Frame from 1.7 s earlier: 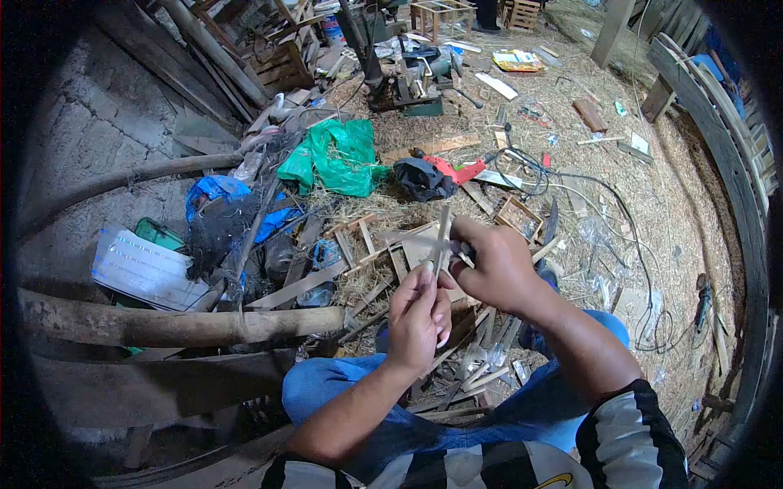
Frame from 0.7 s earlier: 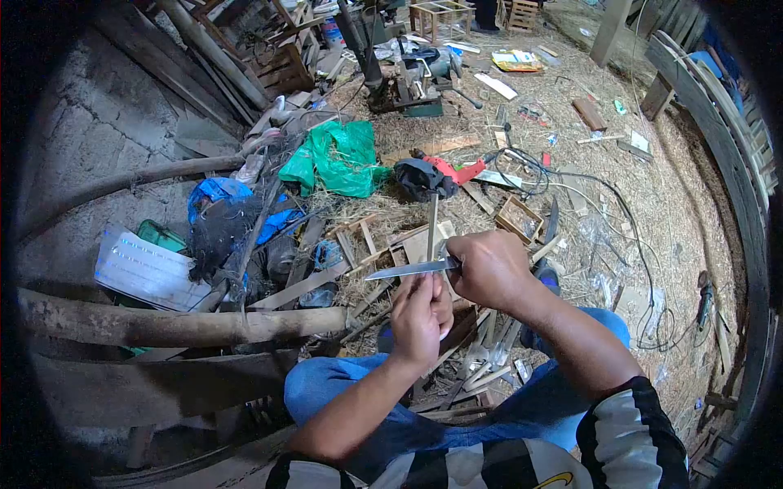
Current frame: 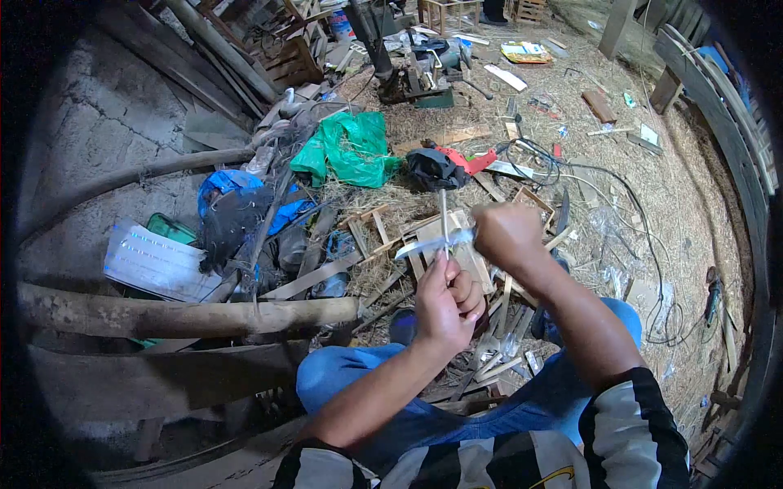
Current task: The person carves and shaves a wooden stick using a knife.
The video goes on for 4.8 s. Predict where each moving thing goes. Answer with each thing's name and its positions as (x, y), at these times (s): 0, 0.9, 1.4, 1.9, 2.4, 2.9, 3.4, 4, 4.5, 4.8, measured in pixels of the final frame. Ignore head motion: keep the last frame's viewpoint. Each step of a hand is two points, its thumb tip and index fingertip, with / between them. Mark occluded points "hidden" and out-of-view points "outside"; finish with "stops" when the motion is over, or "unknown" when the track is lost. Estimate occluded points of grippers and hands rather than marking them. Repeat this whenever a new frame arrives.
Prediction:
steel carving knife: (443, 241) (437, 264) (443, 239) (436, 236) (427, 256) (466, 201) (433, 246) (473, 181) (428, 259) (447, 234)
thin wooden stick: (445, 232) (455, 243) (443, 243) (433, 252) (441, 249) (436, 256) (445, 250) (435, 253) (444, 247) (453, 251)
left hand: (435, 251)/(451, 275) (451, 263)/(463, 286) (435, 259)/(448, 280) (424, 269)/(436, 295) (433, 265)/(442, 292) (426, 272)/(434, 299) (434, 265)/(446, 296) (423, 267)/(435, 291) (439, 265)/(455, 284) (445, 267)/(457, 291)
right hand: (487, 222)/(490, 223) (475, 253)/(481, 251) (482, 228)/(485, 229) (480, 239)/(481, 237) (468, 245)/(472, 244) (499, 211)/(499, 210) (477, 239)/(479, 239) (504, 201)/(506, 204) (471, 256)/(474, 253) (488, 234)/(488, 233)

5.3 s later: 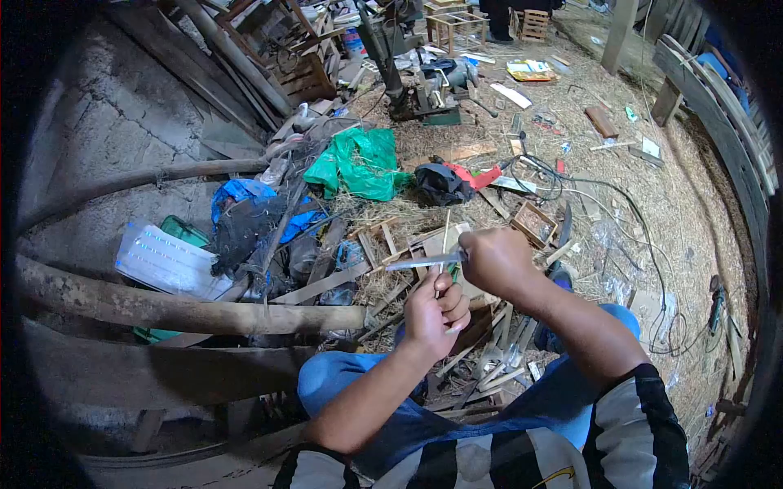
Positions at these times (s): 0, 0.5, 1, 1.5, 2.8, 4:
steel carving knife: (433, 260) (499, 182) (436, 253) (497, 172) (424, 254) (423, 262)
thin wooden stick: (444, 248) (453, 263) (446, 248) (451, 257) (429, 238) (440, 244)
left hand: (430, 264)/(440, 287) (438, 273)/(440, 303) (433, 268)/(438, 293) (436, 272)/(438, 301) (417, 262)/(432, 288) (431, 268)/(447, 289)
right hand: (473, 256)/(474, 253) (522, 193)/(522, 193) (473, 251)/(474, 249) (525, 191)/(524, 191) (458, 257)/(470, 250) (461, 263)/(473, 254)

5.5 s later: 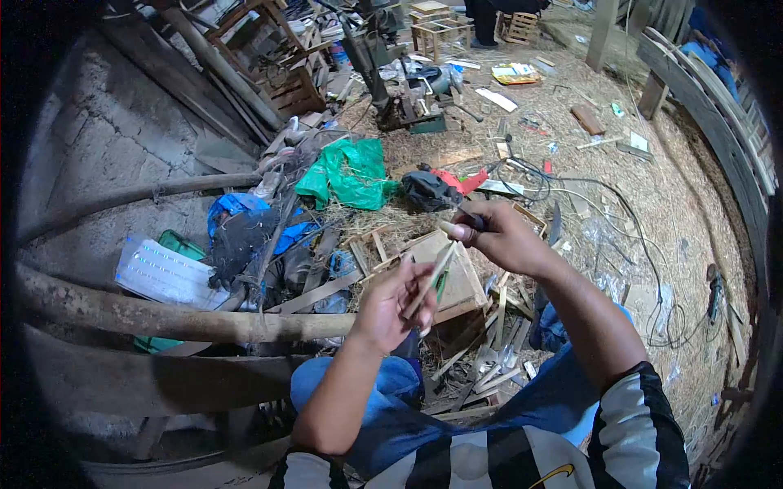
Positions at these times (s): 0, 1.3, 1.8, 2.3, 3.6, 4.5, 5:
steel carving knife: (462, 209) (410, 262) (431, 240) (409, 277) (452, 187) (404, 271) (426, 240)
thin wooden stick: (431, 281) (421, 245) (409, 254) (425, 254) (446, 267) (414, 248) (419, 248)
left hand: (401, 258)/(438, 270) (412, 262)/(418, 280) (399, 272)/(415, 287) (417, 271)/(430, 284) (436, 276)/(445, 299) (405, 268)/(420, 283) (404, 263)/(420, 282)
right hand: (449, 232)/(457, 233) (448, 244)/(454, 245) (465, 243)/(469, 240) (441, 277)/(455, 269) (442, 212)/(451, 241) (433, 259)/(453, 266) (452, 221)/(474, 236)

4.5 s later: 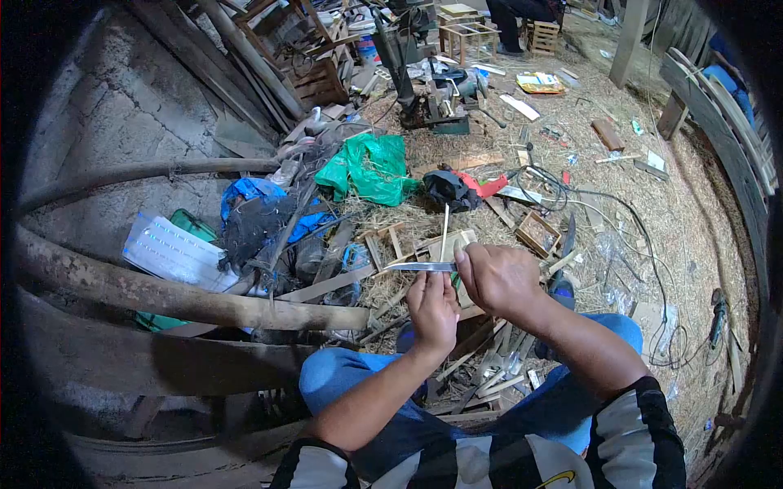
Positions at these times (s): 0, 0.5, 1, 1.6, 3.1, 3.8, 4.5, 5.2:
steel carving knife: (431, 267) (454, 238) (452, 244) (441, 267) (485, 193) (504, 176) (500, 186) (441, 268)
thin wooden stick: (443, 244) (447, 245) (461, 252) (452, 245) (465, 263) (475, 273) (477, 279) (444, 256)
left hand: (432, 263)/(445, 280) (431, 259)/(444, 280) (447, 265)/(456, 290) (443, 266)/(454, 280) (450, 270)/(458, 290) (452, 261)/(471, 262) (467, 268)/(486, 283) (436, 264)/(448, 281)
right hand: (461, 257)/(480, 265) (482, 221)/(500, 238) (482, 229)/(497, 244) (467, 251)/(484, 261) (474, 217)/(480, 230) (490, 209)/(491, 227) (486, 219)/(481, 235) (473, 272)/(485, 262)

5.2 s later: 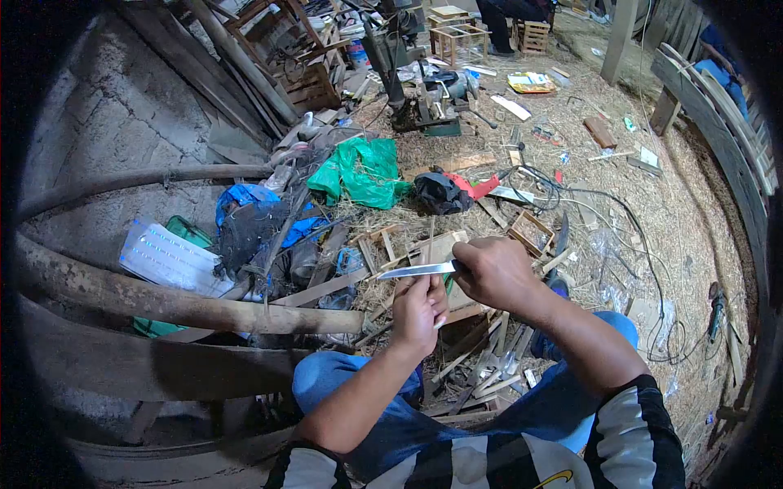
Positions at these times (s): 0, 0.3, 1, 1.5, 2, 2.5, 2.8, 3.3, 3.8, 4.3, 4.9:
steel carving knife: (428, 269) (427, 271) (460, 219) (428, 275) (493, 190) (430, 242) (419, 270) (432, 239) (417, 268) (417, 272) (438, 246)
thin wooden stick: (431, 257) (434, 255) (434, 263) (439, 262) (445, 274) (429, 260) stops
left hand: (423, 264)/(435, 281) (428, 267)/(439, 284) (425, 273)/(439, 290) (434, 272)/(441, 288) (435, 283)/(447, 304) (420, 268)/(435, 279) (422, 267)/(432, 284) (419, 265)/(425, 285) (422, 268)/(427, 285) (424, 271)/(432, 283) (421, 272)/(430, 289)
right hand: (460, 272)/(472, 261) (462, 265)/(470, 262) (492, 225)/(498, 225) (464, 261)/(471, 261) (515, 201)/(519, 206) (458, 256)/(469, 247) (453, 270)/(469, 262) (464, 237)/(478, 233) (453, 269)/(468, 260) (450, 274)/(467, 266) (464, 248)/(480, 244)

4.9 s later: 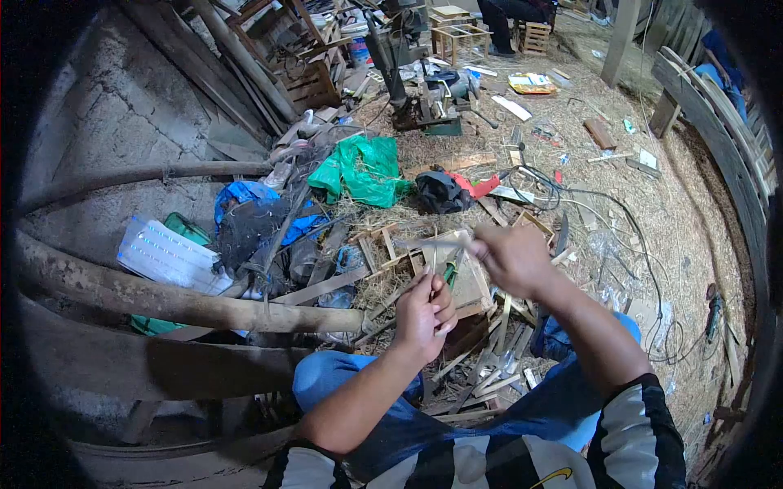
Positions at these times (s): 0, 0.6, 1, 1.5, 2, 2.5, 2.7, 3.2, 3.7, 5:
steel carving knife: (445, 243) (468, 201) (419, 270) (470, 200) (441, 245) (424, 266) (425, 268) (453, 226) (421, 271) (423, 270)
right hand: (471, 246)/(487, 242) (497, 211)/(512, 212) (454, 271)/(472, 265) (493, 210)/(507, 211) (471, 244)/(489, 242) (459, 267)/(473, 260) (460, 271)/(476, 262) (481, 232)/(496, 232) (458, 272)/(475, 265) (459, 270)/(476, 262)

